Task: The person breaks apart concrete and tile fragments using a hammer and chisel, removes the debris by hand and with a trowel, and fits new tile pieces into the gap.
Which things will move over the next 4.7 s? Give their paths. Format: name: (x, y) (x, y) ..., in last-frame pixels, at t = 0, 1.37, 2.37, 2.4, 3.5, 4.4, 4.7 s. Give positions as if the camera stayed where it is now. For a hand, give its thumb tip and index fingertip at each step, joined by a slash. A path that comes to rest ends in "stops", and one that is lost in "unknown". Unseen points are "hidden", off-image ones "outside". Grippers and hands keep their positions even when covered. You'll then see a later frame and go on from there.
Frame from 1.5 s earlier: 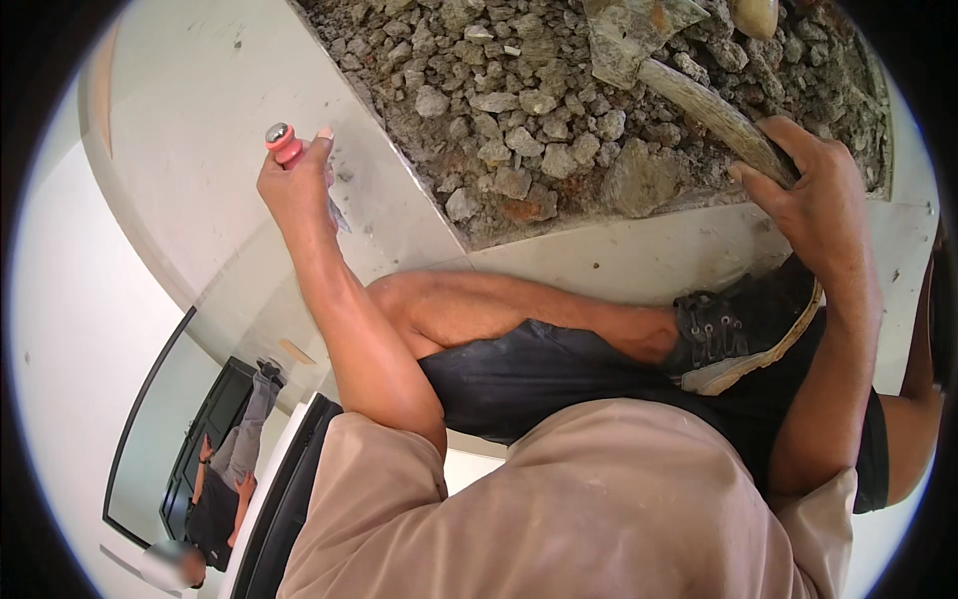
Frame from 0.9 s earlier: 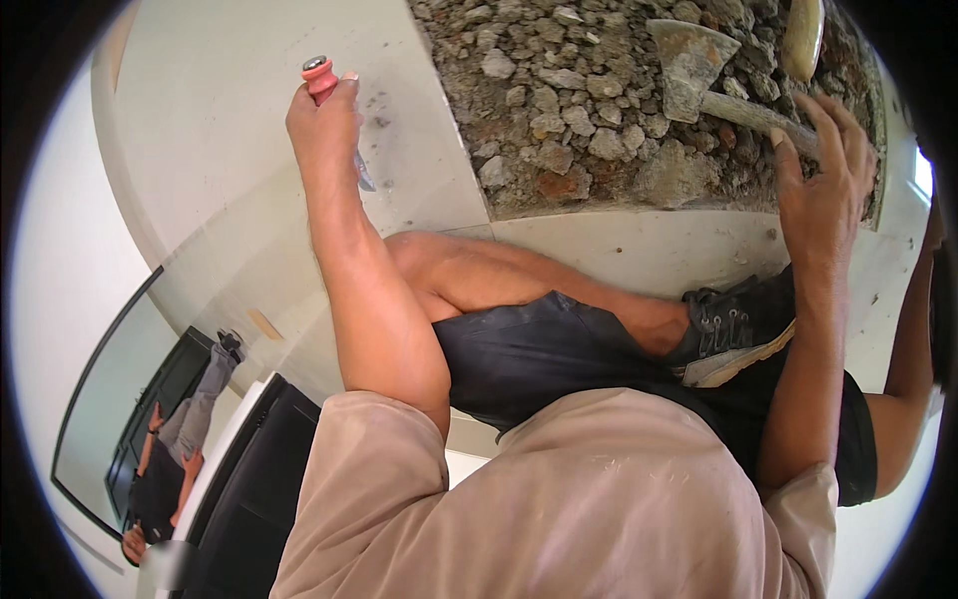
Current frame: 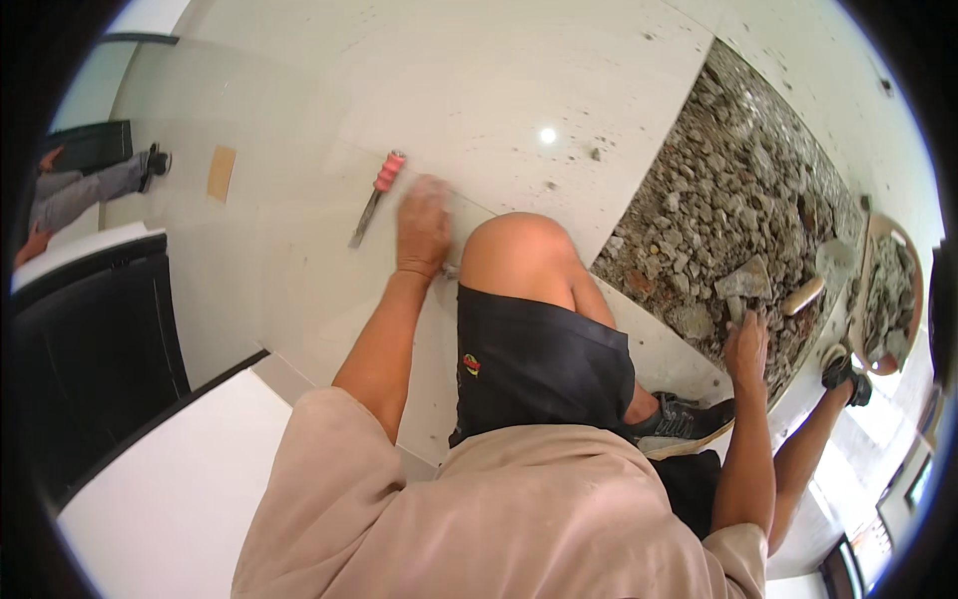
hatchet with wooden handle: (739, 299) (653, 8) (725, 13) (721, 21) (721, 41) (703, 135) (761, 247)
left hand: (446, 204)/(439, 174) (481, 204)/(427, 166) stops
right hand: (734, 327)/(747, 312) (617, 3)/(623, 2) (680, 12)/(681, 9) (679, 24)/(680, 21) (699, 22)/(701, 21) (679, 150)/(690, 135) (751, 247)/(769, 250)

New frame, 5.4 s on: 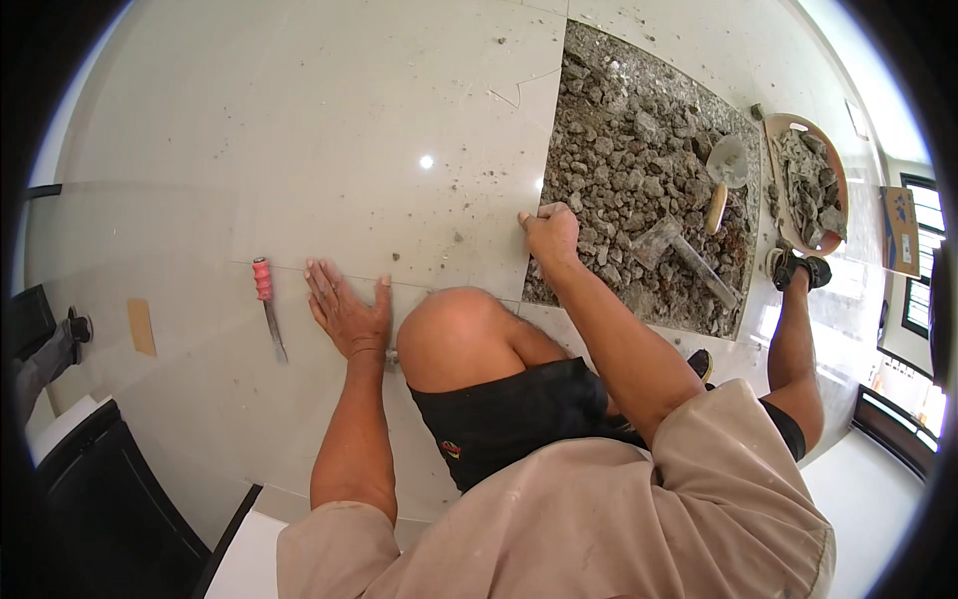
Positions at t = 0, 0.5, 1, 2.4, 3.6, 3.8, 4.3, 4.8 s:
trowel with wooden handle: (724, 175) (724, 175) (724, 175) hidden (578, 93) (556, 86) stops
rectangular white tile piece: (512, 240) (664, 181) (668, 155) stops
narrow white tile fragment: (536, 112) (536, 112) (550, 103) (698, 126) stops
triangular white tile fragment: hidden hidden hidden (645, 102) (675, 89) stops
right hand: (518, 214)/(535, 216) (679, 169)/(693, 159) (549, 86)/(563, 98) (657, 74)/(660, 76) (589, 122)/(587, 121) (574, 102)/(575, 101) (571, 113)/(574, 108) (577, 120)/(583, 115)

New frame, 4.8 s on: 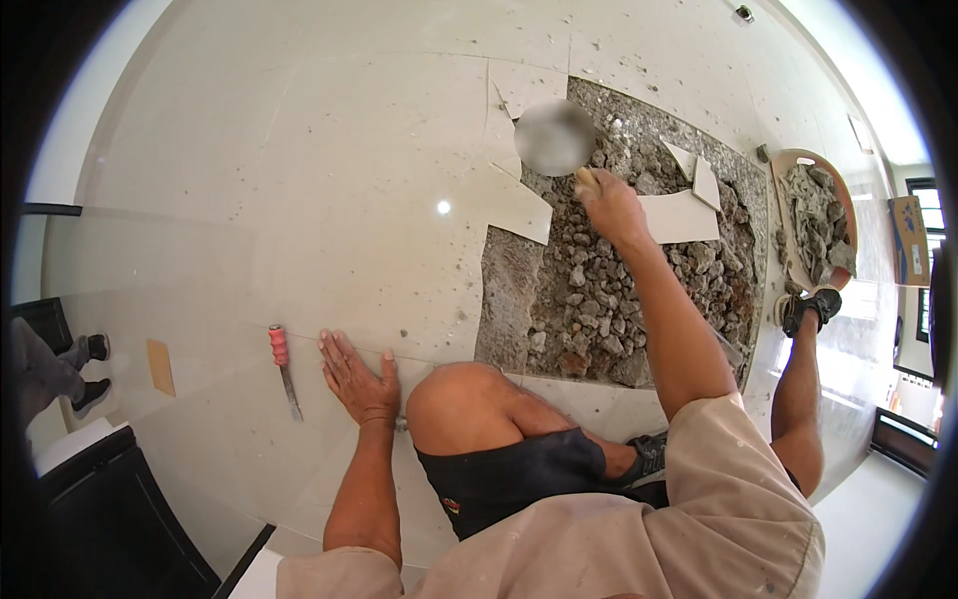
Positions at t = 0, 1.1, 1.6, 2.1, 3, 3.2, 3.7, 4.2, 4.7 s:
trowel with wooden handle: (566, 154) (561, 190) (570, 190) (563, 120) (531, 143) (586, 155) (555, 147) (531, 209) (593, 204)
large angular white tile piece: (530, 87) (573, 97) (707, 179) stops
tile shard with ribbed back: hidden (500, 120) (500, 120) (500, 120) (500, 115) (472, 134) stops
four-sided white tile piece: (521, 211) (521, 211) (521, 211) (521, 211) (521, 211) (521, 211) (521, 211) (519, 243) (507, 247)
small triangular tile chip: hidden hidden (516, 169) (516, 169) (516, 169) (516, 169) (516, 169) (540, 200) (617, 210)
right hand: (583, 187)/(589, 180) (612, 101)/(617, 105) (576, 227)/(587, 224) (573, 135)/(580, 140) (552, 159)/(549, 170) (603, 195)/(593, 200) (580, 170)/(587, 170) (561, 232)/(566, 235) (582, 247)/(583, 241)

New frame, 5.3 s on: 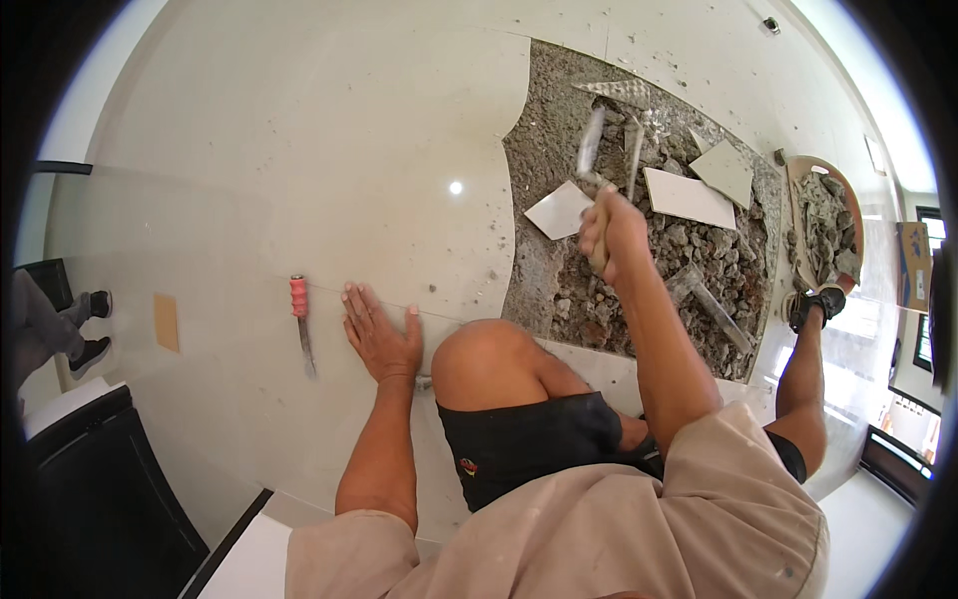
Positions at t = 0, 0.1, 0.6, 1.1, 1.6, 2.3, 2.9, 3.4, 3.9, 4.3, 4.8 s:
chisel with red grip: (302, 322) (302, 322) (302, 322) (302, 322) (302, 322) (302, 322) (302, 322) (309, 307) (285, 370) (283, 370) (276, 377)
hatchet with wooden handle: (704, 297) (704, 297) (704, 297) (704, 297) (704, 297) (694, 320) (730, 436) (664, 349) (508, 238) (471, 181) (460, 124)
trowel with wooden handle: (591, 157) (534, 226) (560, 118) (718, 175) (745, 241) stops
tile shard with ribbed back: (621, 93) (622, 93) (622, 93) (726, 123) stops
four-sided white tile piece: (560, 211) (568, 211) (654, 227) stops
left hand: (410, 308)/(359, 285) (409, 307)/(359, 285) (408, 307)/(359, 283) (401, 308)/(352, 286) (369, 302)/(349, 283) (451, 403)/(427, 387) (354, 378)/(321, 363) (322, 333)/(315, 315) (323, 360)/(296, 366) stops
right hand: (592, 191)/(575, 199) (577, 222)/(562, 233) (587, 132)/(573, 144) (721, 214)/(711, 221) (733, 292)/(738, 277) (692, 336)/(701, 324) (727, 408)/(726, 398) (661, 344)/(664, 318) (546, 278)/(558, 263) (524, 225)/(536, 211) (509, 187)/(530, 186)

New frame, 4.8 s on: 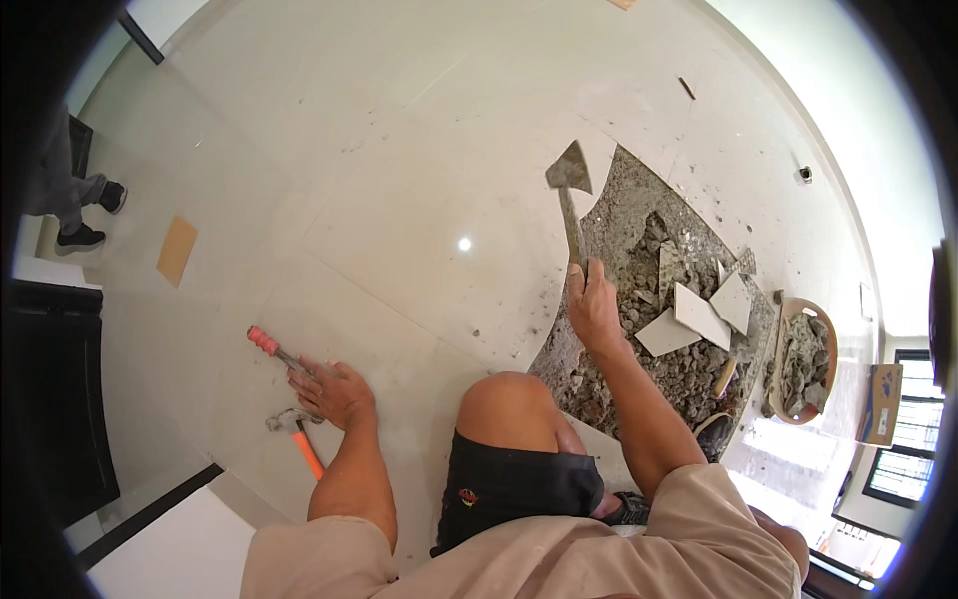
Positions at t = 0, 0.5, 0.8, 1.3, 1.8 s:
hatchet with wooden handle: (569, 202) (559, 210) (543, 192) (529, 155) (558, 187)
right hand: (573, 267)/(587, 271) (567, 254)/(582, 261) (556, 232)/(570, 240) (541, 218)/(556, 230) (571, 240)/(586, 246)

